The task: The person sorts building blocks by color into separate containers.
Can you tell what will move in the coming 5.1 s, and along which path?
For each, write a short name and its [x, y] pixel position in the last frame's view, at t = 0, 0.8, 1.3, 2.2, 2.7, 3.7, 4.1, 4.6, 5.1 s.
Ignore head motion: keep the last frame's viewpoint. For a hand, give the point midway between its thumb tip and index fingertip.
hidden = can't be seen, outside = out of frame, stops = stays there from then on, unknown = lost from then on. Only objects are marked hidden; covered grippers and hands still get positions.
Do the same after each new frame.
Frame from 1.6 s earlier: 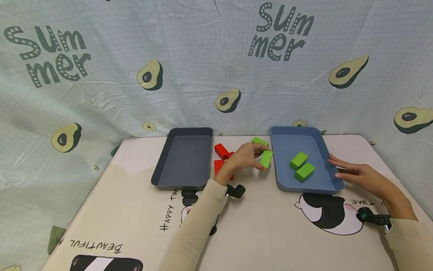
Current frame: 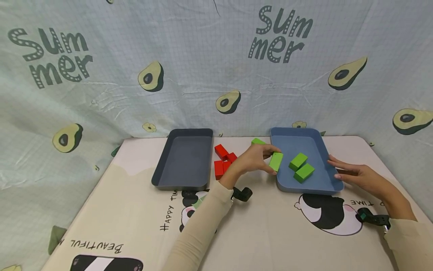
green block: [276, 161] [281, 165] [284, 163] [288, 158] [290, 154] [295, 151] stops
left hand: [276, 164] [281, 167] [284, 166] [289, 159] [291, 155] [296, 153] stops

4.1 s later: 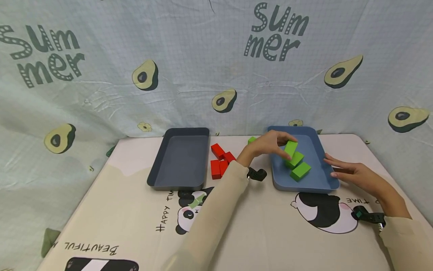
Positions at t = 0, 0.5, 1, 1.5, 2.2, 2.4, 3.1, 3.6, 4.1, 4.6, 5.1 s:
green block: [252, 140] [252, 140] [252, 140] [252, 140] [252, 140] [252, 140] [252, 140] [258, 142] [262, 147] stops
left hand: [291, 151] [292, 151] [291, 152] [290, 152] [291, 152] [290, 151] [257, 134] [255, 145] [256, 146] [258, 147] [260, 148]

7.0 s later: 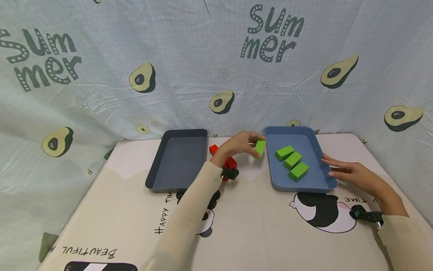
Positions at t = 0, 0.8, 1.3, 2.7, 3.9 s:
green block: [260, 148] [262, 151] [266, 152] [277, 156] [283, 162]
left hand: [260, 149] [263, 152] [267, 153] [278, 157] [284, 164]

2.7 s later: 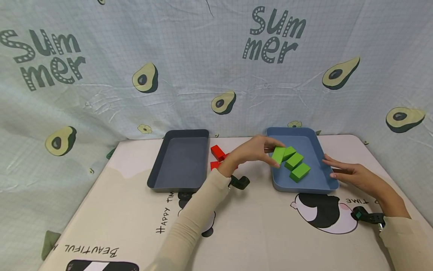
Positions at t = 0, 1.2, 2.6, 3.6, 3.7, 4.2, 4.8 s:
green block: [278, 157] [285, 162] [288, 162] [287, 165] stops
left hand: [279, 158] [285, 164] [289, 165] stops

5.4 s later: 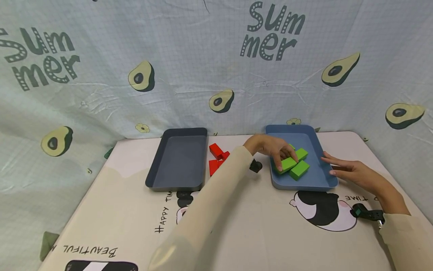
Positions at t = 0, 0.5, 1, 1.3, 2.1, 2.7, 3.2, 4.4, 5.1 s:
left hand: [288, 166] [287, 159] [270, 151] [255, 154] [187, 155] [165, 157] [154, 159] [147, 167] [151, 172]
right hand: [322, 166] [322, 166] [322, 166] [322, 167] [321, 164] [298, 160] [283, 166] [238, 164] [228, 160]

